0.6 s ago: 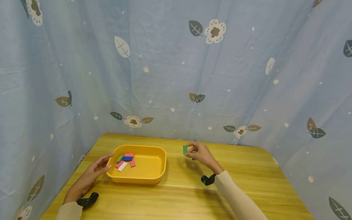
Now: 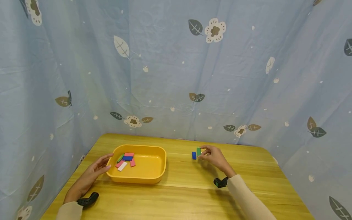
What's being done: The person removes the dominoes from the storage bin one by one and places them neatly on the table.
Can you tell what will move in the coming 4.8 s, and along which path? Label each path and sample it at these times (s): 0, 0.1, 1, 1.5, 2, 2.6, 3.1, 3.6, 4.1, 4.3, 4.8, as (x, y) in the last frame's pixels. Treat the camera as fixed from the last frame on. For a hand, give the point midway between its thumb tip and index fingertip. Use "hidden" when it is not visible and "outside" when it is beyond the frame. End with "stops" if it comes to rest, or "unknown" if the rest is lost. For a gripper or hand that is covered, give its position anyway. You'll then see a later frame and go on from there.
green domino: (199, 152) (201, 152) (210, 156) stops
right hand: (197, 153) (199, 153) (209, 157) (209, 156) (209, 157) (209, 155) (201, 150) (186, 144) (168, 146) (162, 147) (149, 147)

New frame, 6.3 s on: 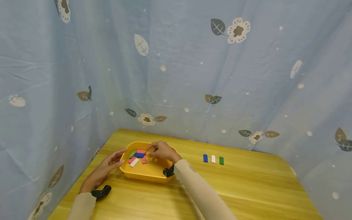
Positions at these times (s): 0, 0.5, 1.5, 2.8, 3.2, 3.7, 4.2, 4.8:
pink domino: (144, 161) (144, 161) (145, 157) (175, 147) (184, 147) (196, 152) (207, 153) (221, 158)
right hand: (145, 154) (143, 158) (144, 158) (173, 148) (183, 148) (194, 153) (206, 154) (220, 159)

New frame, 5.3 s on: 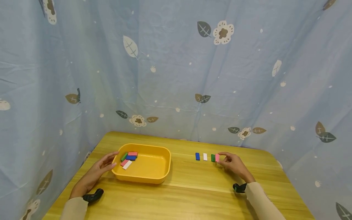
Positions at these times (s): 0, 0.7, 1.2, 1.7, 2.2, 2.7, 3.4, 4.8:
right hand: (217, 158) (221, 160) (220, 160) (221, 159) (214, 152) (197, 147) (170, 148) (131, 160)

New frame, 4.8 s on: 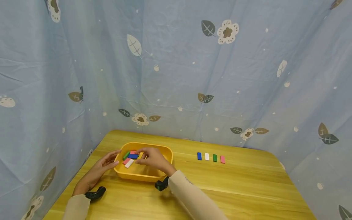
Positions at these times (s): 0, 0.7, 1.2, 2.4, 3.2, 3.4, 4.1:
white domino: (129, 163) (129, 163) (129, 163) (130, 166) (141, 156) (148, 154) (168, 150)
right hand: (133, 159) (127, 163) (128, 165) (128, 171) (139, 158) (145, 156) (165, 152)

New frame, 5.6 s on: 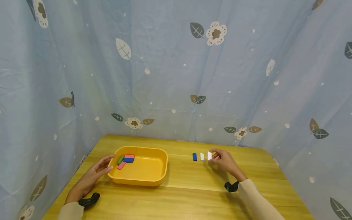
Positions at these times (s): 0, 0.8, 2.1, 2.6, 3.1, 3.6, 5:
white domino: (210, 156) (224, 158) stops
right hand: (208, 157) (222, 159) (223, 154) (209, 150) (190, 149) (172, 147) (139, 155)

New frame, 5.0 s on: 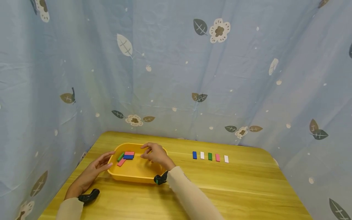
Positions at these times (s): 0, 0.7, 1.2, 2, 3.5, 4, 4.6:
right hand: (139, 153) (138, 151) (135, 152) (131, 159) (128, 160) (130, 159) (134, 155)

